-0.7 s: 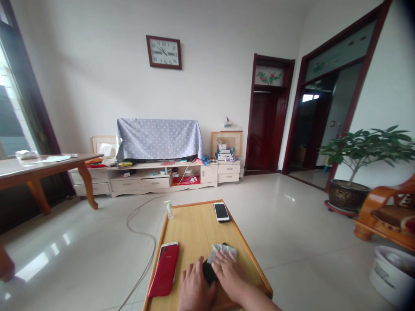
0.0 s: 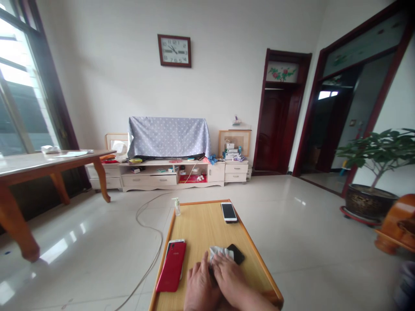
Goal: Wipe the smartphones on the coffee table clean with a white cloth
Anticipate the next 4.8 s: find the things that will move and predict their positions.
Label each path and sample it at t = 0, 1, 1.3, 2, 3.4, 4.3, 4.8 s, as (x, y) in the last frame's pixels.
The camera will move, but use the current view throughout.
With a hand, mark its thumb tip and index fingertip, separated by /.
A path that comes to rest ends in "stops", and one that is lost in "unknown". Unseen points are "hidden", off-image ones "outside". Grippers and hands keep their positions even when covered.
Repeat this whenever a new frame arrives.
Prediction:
white cloth: (221, 254) (229, 257) (216, 263) (224, 258) (216, 258) (218, 251) (213, 251)
black smartphone: (230, 257) (222, 264) (226, 259) (222, 266) (228, 258) (226, 258) (229, 257)
right hand: (214, 264)/(211, 257) (234, 253)/(233, 245) (219, 269)/(216, 260) (234, 259)/(231, 261) (213, 269)/(211, 258) (215, 261)/(215, 252) (212, 265)/(211, 255)

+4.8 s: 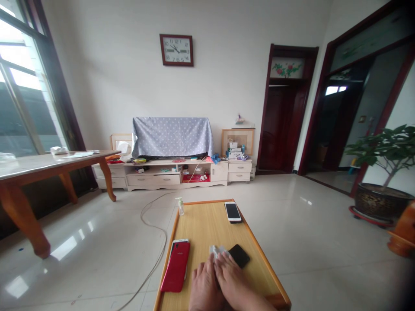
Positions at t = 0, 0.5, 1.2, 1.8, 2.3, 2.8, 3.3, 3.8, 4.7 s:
white cloth: (218, 252) (237, 251) (232, 242) (224, 264) (229, 261) (223, 262) (220, 258) (227, 248) (224, 258)
black smartphone: (235, 258) (227, 265) (226, 266) (234, 261) (234, 261) (235, 259) (235, 260) (225, 266) (236, 258)
left hand: (220, 282)/(213, 256) (223, 286)/(213, 259) (223, 288)/(217, 264) (220, 285)/(215, 262) (223, 284)/(216, 263) (221, 280)/(216, 262) (220, 280)/(215, 258) (222, 284)/(212, 255) (220, 280)/(214, 258)
right hand: (217, 266)/(215, 256) (233, 265)/(235, 255) (227, 250)/(229, 245) (225, 283)/(221, 272) (227, 278)/(227, 267) (221, 278)/(217, 270) (217, 273)/(211, 264) (226, 254)/(224, 250) (222, 270)/(218, 259)

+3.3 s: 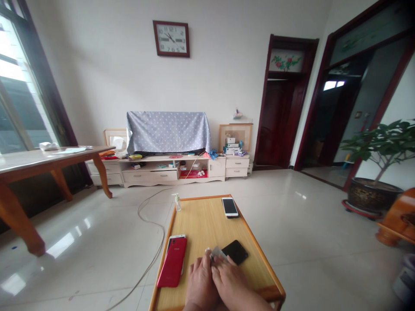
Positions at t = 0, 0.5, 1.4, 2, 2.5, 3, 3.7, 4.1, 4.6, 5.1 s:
white cloth: (217, 254) (224, 243) (220, 253) (218, 257) (232, 245) (231, 252) (228, 256) (232, 251) (235, 250) (232, 248)
black smartphone: (231, 255) (222, 261) (232, 253) (231, 255) (222, 261) (225, 259) (224, 260) stops
right hand: (213, 269)/(207, 260) (223, 249)/(221, 245) (218, 265)/(215, 255) (213, 278)/(209, 265) (227, 260)/(228, 251) (235, 265)/(230, 259) (238, 252)/(232, 255) (231, 259)/(227, 255) (227, 260)/(226, 253) (228, 252)/(227, 247)

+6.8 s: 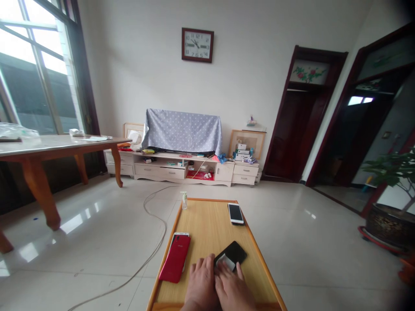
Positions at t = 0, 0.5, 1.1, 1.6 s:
white cloth: (225, 263) (231, 266) (229, 267) (231, 272)
black smartphone: (230, 257) (235, 258) (239, 257) (242, 254)
left hand: (216, 277)/(215, 258) (223, 279)/(220, 258) (226, 279)/(224, 257) (231, 280)/(230, 260)
right hand: (216, 276)/(211, 267) (224, 275)/(216, 269) (228, 276)/(220, 268) (241, 274)/(233, 275)

